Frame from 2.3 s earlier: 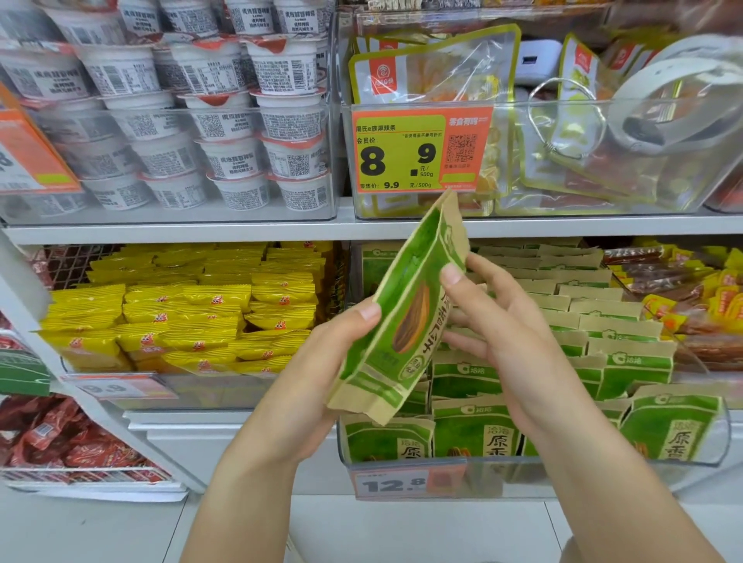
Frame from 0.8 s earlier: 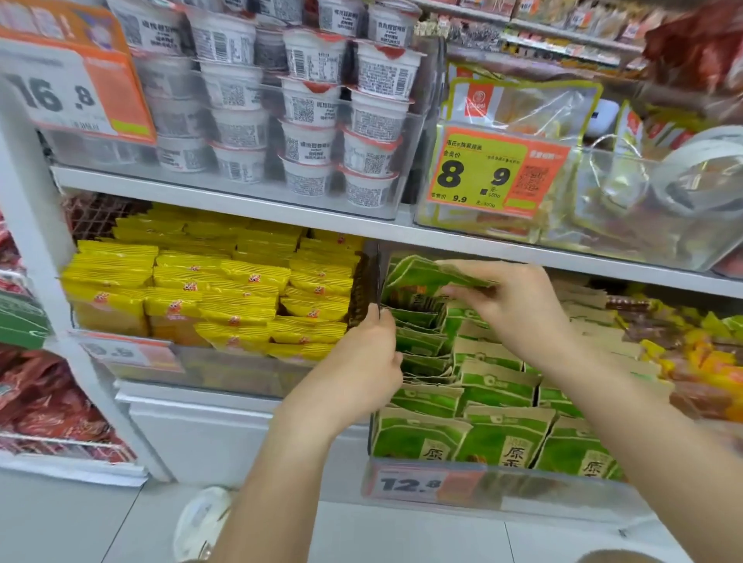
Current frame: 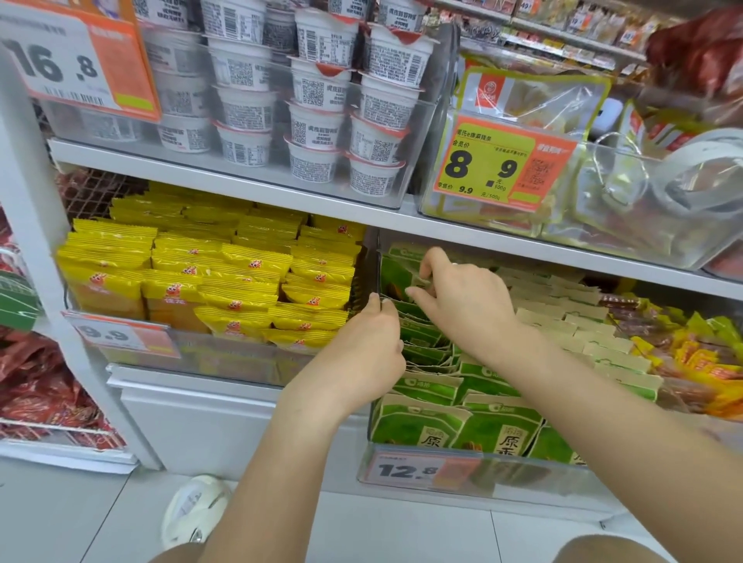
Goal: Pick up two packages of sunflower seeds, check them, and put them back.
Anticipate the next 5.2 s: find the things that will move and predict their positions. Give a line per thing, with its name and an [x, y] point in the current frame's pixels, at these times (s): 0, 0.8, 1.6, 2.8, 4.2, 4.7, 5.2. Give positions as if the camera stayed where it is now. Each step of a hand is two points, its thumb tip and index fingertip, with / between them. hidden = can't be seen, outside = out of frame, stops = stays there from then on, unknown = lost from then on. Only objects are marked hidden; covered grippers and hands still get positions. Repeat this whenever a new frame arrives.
green sunflower seed packet: [403, 279] [407, 280] [405, 263] [419, 272] stops
green sunflower seed packet: hidden hidden hidden [311, 195] [299, 201] [465, 311] [449, 314]
left hand: [394, 336]/[388, 288] [399, 335]/[389, 289] [401, 335]/[392, 287] [335, 230]/[318, 208] [313, 234]/[302, 213] [452, 288]/[440, 270] [427, 284]/[422, 273]
right hand: [404, 277]/[423, 262] [423, 279]/[432, 256] [399, 289]/[410, 286] [464, 273]/[442, 275] [452, 273]/[436, 282] [509, 280]/[474, 282] [479, 284]/[464, 292]

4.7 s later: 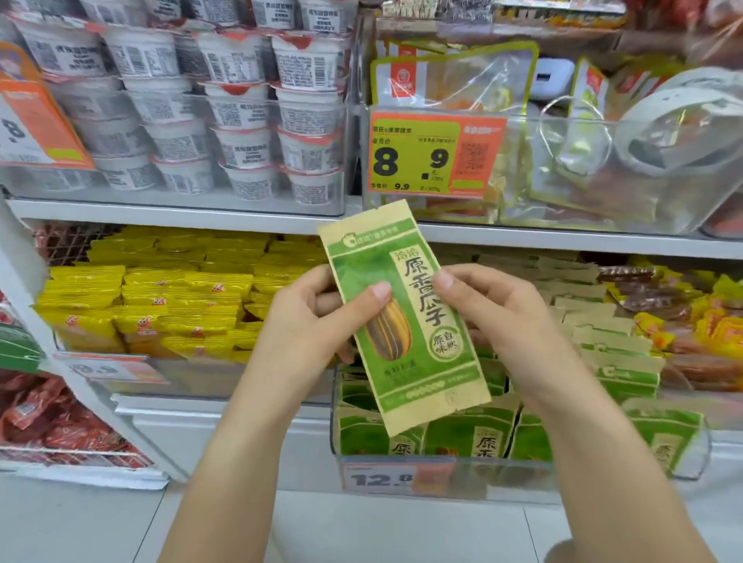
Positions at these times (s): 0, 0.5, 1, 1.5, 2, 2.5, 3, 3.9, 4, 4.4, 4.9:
green sunflower seed packet: [404, 316] [392, 320] [369, 305] [365, 318] [372, 319] [347, 274] [342, 271] [326, 272] [351, 305] [354, 327] [344, 338]
left hand: [384, 294]/[381, 274] [360, 292]/[362, 279] [393, 341]/[350, 279] [365, 312]/[353, 313] [367, 313]/[367, 315] [330, 308]/[329, 303] [330, 296]/[330, 293] [304, 268]/[329, 266] [308, 283]/[345, 288] [330, 287]/[343, 267] [333, 286]/[316, 294]
right hand: [438, 280]/[413, 283] [419, 285]/[406, 295] [384, 290]/[397, 272] [391, 269]/[373, 286] [392, 275]/[381, 290] [366, 291]/[363, 288] [342, 350]/[356, 325] [374, 292]/[393, 259] [402, 272]/[385, 256] [384, 290]/[364, 280] [367, 298]/[344, 285]

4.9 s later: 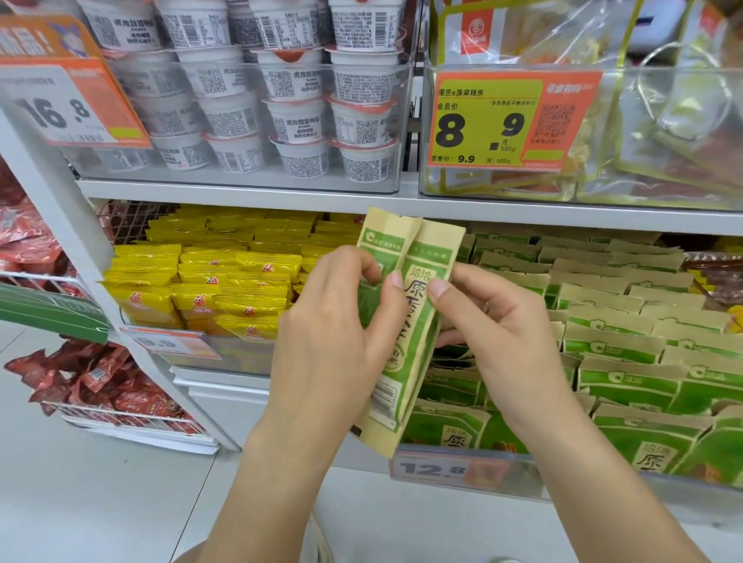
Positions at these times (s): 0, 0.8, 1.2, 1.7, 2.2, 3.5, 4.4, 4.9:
green sunflower seed packet: [403, 325] [392, 337] [401, 332] [437, 293] [356, 231] [365, 235] [427, 278] [554, 230]
left hand: [392, 270]/[372, 277] [406, 279]/[398, 292] [408, 275]/[401, 292] [454, 369]/[406, 246] [394, 295]/[364, 246] [383, 284]/[381, 245] [419, 290]/[420, 266] [407, 267]/[431, 276]
right hand: [428, 283]/[405, 268] [430, 297]/[416, 283] [428, 282]/[417, 298] [478, 253]/[469, 269] [379, 339]/[396, 270] [381, 343]/[427, 222] [442, 291]/[439, 272] [596, 264]/[551, 245]

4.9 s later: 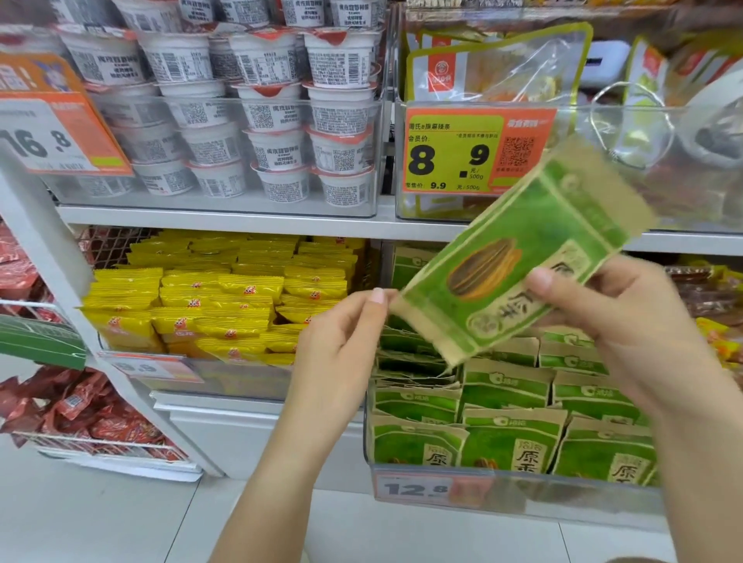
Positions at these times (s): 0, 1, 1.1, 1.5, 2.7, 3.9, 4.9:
green sunflower seed packet: [522, 252] [419, 285] stops
green sunflower seed packet: hidden [431, 326] [431, 326] [431, 326] [484, 267] [572, 256] [547, 239]
left hand: [384, 289]/[409, 296] [406, 314]/[413, 286] [407, 303]/[418, 279] [410, 304]/[421, 303] [399, 313]/[419, 308] [424, 314]/[420, 314] [434, 252]/[442, 242]
right hand: [554, 287]/[517, 267] [446, 286]/[437, 282] [444, 299]/[434, 290] [447, 314]/[437, 300] [469, 283]/[485, 245] [567, 267]/[566, 257] [536, 251]/[559, 234]

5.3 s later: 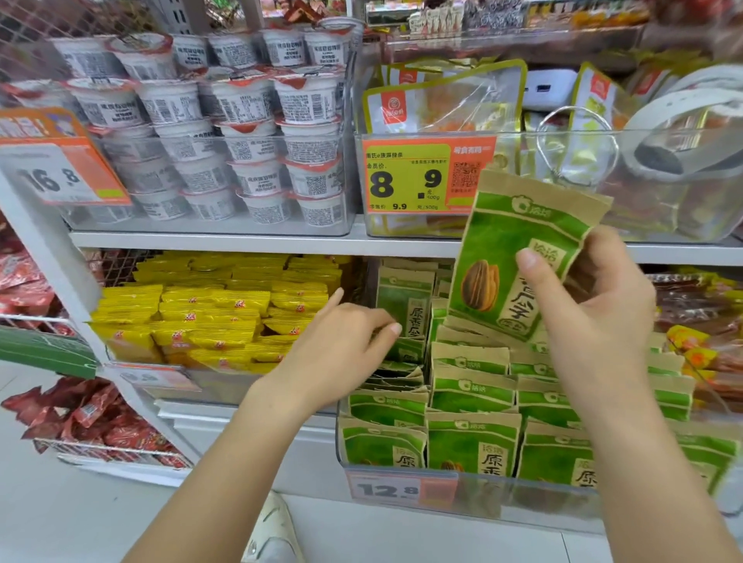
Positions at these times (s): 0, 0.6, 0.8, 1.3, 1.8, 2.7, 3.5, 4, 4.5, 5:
green sunflower seed packet: [522, 258] [406, 325] [382, 322] [345, 322] [348, 341] [291, 286] [290, 287] [338, 347] [327, 369] [314, 380]
left hand: [397, 319]/[399, 324] [374, 333]/[376, 298] [356, 331]/[355, 297] [363, 351]/[331, 305] [328, 349]/[336, 335] [277, 319]/[296, 309] [279, 318]/[306, 292] [304, 335]/[340, 326] [315, 330]/[297, 321] [303, 326]/[301, 337]
right hand: [519, 249]/[535, 239] [434, 296]/[409, 289] [417, 302]/[391, 299] [366, 323]/[359, 304] [365, 288]/[361, 314] [299, 385]/[322, 363] [319, 359]/[340, 336] [388, 291]/[367, 291] [363, 319]/[354, 333] [339, 330]/[331, 341]

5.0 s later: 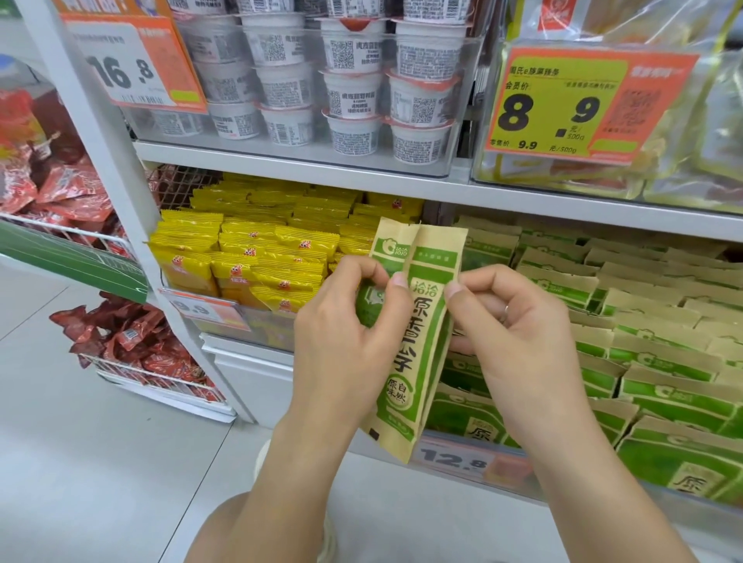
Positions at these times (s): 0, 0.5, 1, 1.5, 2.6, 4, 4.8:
green sunflower seed packet: [406, 334] [402, 333] [401, 333] [372, 302] [370, 262] [546, 224] [481, 283]
left hand: [401, 274]/[391, 286] [392, 268]/[390, 285] [409, 285]/[392, 291] [352, 249]/[371, 266] [349, 250]/[339, 240] [436, 277]/[449, 250] [454, 296]/[465, 278]
right hand: [442, 283]/[435, 294] [437, 283]/[424, 284] [433, 292]/[413, 292] [406, 319]/[395, 305] [402, 325]/[386, 289] [537, 245]/[563, 208] [509, 259]/[499, 257]

